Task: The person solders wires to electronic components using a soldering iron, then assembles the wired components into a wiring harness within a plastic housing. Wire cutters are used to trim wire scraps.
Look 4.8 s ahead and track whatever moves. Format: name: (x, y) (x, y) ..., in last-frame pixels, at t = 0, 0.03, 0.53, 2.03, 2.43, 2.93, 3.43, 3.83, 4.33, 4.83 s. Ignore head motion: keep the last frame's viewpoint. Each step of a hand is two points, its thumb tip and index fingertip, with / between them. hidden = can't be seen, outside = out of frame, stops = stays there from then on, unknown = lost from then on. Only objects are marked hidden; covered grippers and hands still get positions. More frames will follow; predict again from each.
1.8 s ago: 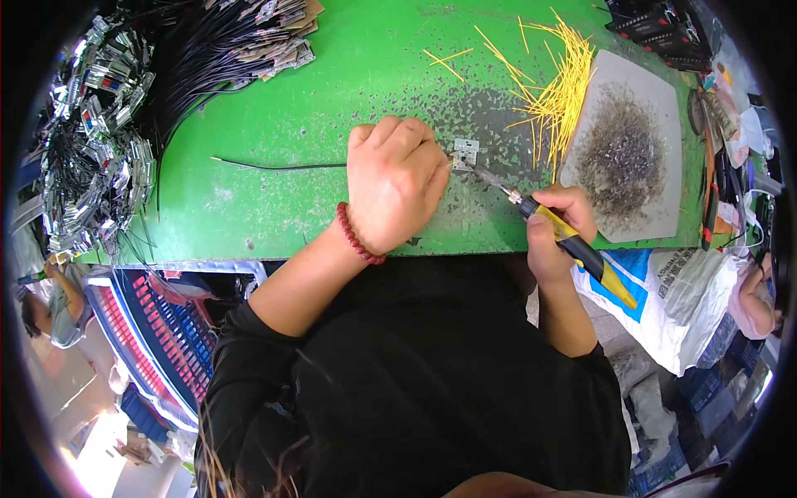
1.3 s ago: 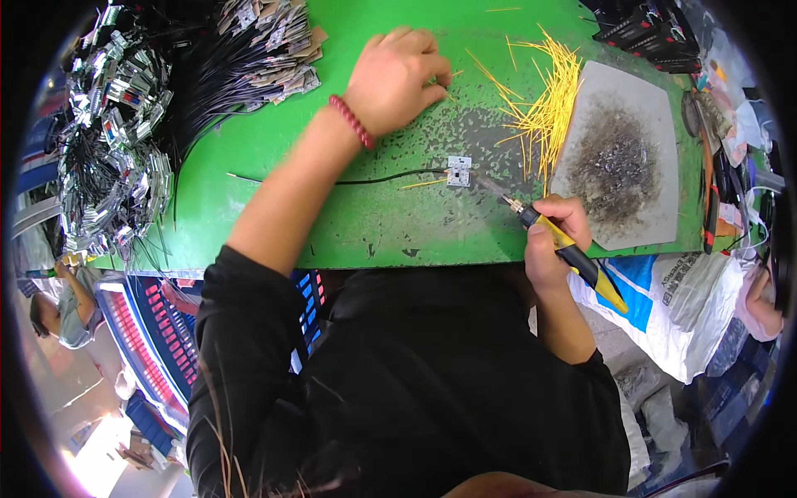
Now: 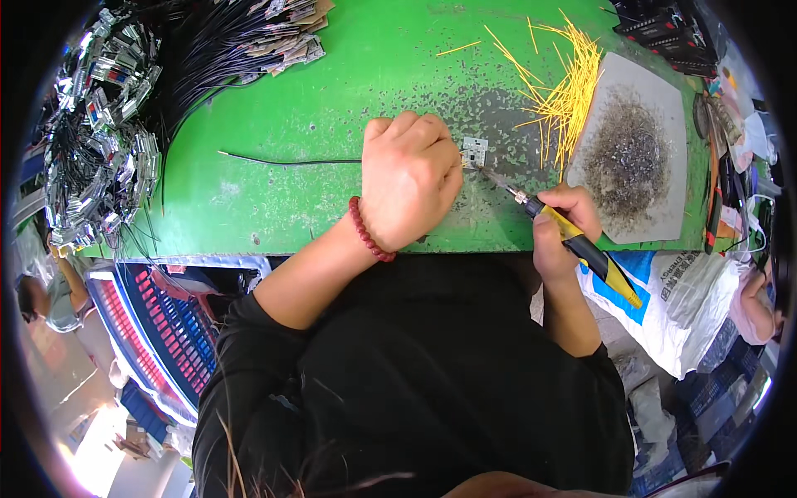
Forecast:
yellow and black soldering iron: (567, 233) (566, 233) (535, 204) (564, 211) (574, 186) (559, 165) (539, 140) (495, 182) (527, 190) (540, 202)
silver metal components with black wires: hidden hidden hidden (207, 180) (381, 197) (333, 86) (223, 74) (226, 119) (233, 164) (233, 164)
left hand: (451, 163)/(447, 166) (451, 163)/(448, 166) (444, 164)/(438, 166) (130, 205)/(133, 192) (328, 95)/(395, 76) (344, 55)/(367, 9) (200, 56)/(221, 28) (256, 118)/(243, 81) (465, 173)/(469, 164) (471, 176)/(468, 171)
right hand: (536, 214)/(543, 199) (536, 214)/(542, 199) (508, 194)/(520, 158) (542, 176)/(550, 138) (458, 143)/(481, 67) (447, 120)/(442, 56) (512, 112)/(491, 89) (462, 149)/(454, 126) (495, 158)/(498, 134) (492, 176)/(514, 145)

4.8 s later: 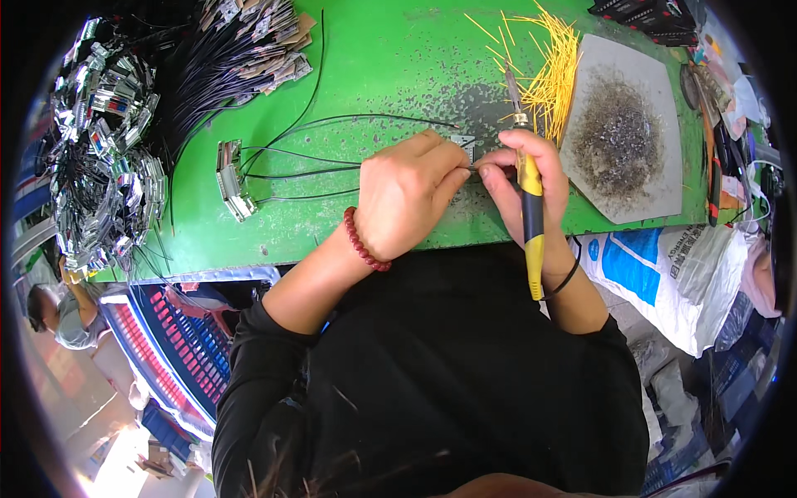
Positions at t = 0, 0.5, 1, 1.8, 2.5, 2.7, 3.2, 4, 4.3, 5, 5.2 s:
yellow and black soldering iron: (530, 189) (540, 196) (536, 194) (679, 232) (655, 217) (581, 218) (562, 213) (562, 213) (559, 213) (578, 206) (569, 170)
left hand: (460, 171)/(456, 167) (462, 175)/(458, 170) (461, 176)/(459, 172) (446, 159)/(448, 156) (453, 154)/(448, 153) (454, 155)/(449, 153) (457, 153)/(451, 152) (460, 150)/(450, 149) unknown
right hand: (481, 169)/(498, 136) (493, 172)/(511, 143) (495, 169)/(506, 140) (673, 199)/(675, 194) (645, 202)/(649, 193) (562, 205)/(572, 193) (536, 200)/(548, 191) (533, 199)/(547, 191) (529, 197)/(543, 188) (544, 172)/(547, 148) (528, 141)/(540, 111)

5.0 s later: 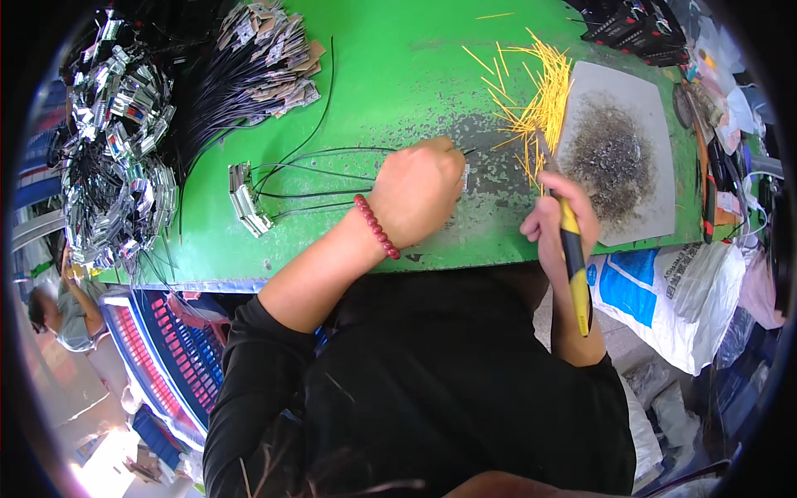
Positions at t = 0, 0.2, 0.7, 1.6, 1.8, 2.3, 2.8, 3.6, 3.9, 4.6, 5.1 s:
yellow and black soldering iron: (568, 230) (559, 196) (548, 195) (538, 202) (535, 209) (536, 207) (555, 215) (557, 230) (559, 230) (556, 229) (566, 235)
right hand: (536, 199)/(539, 176) (520, 170)/(532, 141) (499, 168)/(522, 138) (499, 180)/(515, 152) (497, 190)/(512, 162) (498, 188)/(507, 162) (536, 200)/(529, 156) (525, 215)/(538, 208) (532, 216)/(545, 209) (524, 214)/(538, 207) (539, 220)/(552, 211)

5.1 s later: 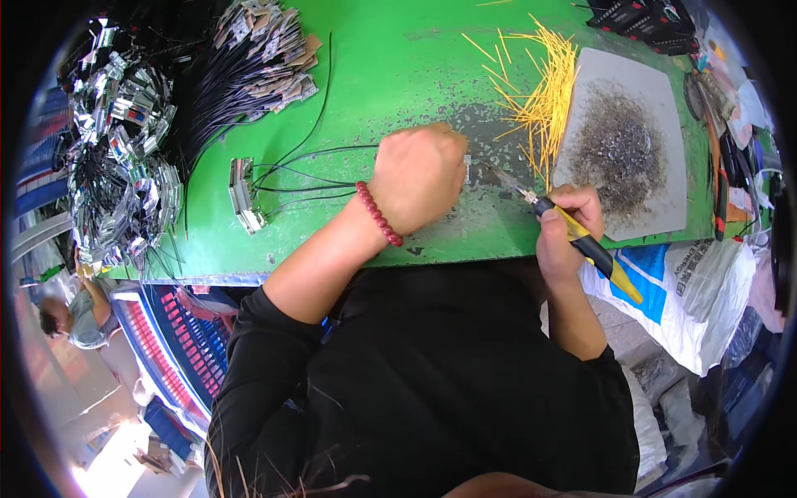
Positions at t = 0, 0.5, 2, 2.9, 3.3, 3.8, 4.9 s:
yellow and black soldering iron: (570, 228) (564, 214) (566, 217) (524, 154) (521, 176) (517, 188) (502, 174)
left hand: (456, 159)/(448, 162) (390, 134)/(387, 125) (346, 87)/(340, 91) (413, 138)/(419, 132) (420, 149)/(416, 152) (421, 159)/(416, 159) (429, 177)/(427, 173)
right hand: (542, 212)/(557, 203) (543, 200)/(555, 178) (540, 191)/(541, 166) (453, 141)/(476, 91) (468, 146)/(481, 112) (464, 164)/(479, 130) (455, 158)/(465, 118)

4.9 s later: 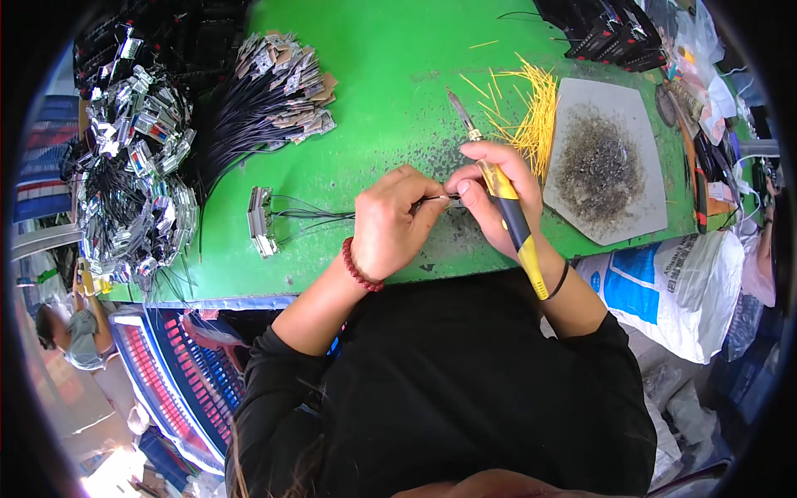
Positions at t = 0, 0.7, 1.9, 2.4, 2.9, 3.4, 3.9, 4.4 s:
yellow and black soldering iron: (501, 193) (464, 205) (659, 243) (659, 230) (632, 238) (540, 246) stops
right hand: (461, 182)/(468, 148) (450, 209)/(434, 174) (650, 216)/(652, 216) (646, 204)/(649, 205) (621, 218)/(626, 217) (511, 234)/(522, 225) stops

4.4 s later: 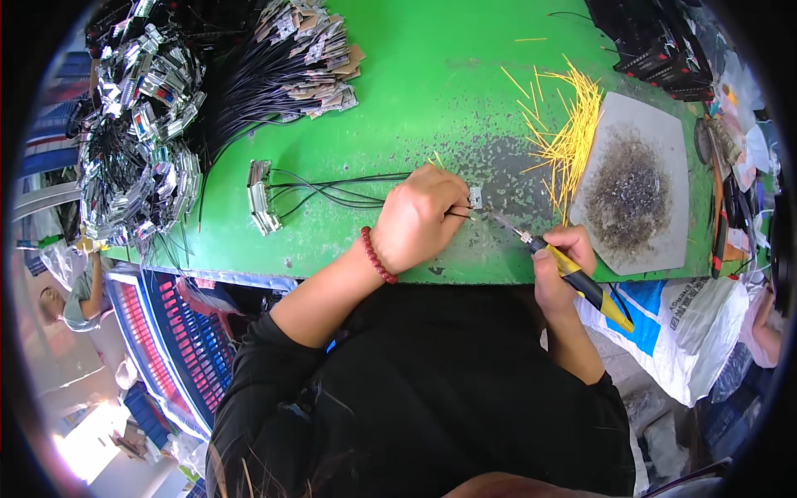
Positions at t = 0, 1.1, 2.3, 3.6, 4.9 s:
yellow and black soldering iron: (563, 265) (560, 263) (523, 209) (555, 226) (559, 256)
right hand: (535, 251)/(549, 242) (529, 247)/(544, 237) (486, 198)/(498, 168) (522, 194)/(522, 170) (526, 241)/(539, 230)

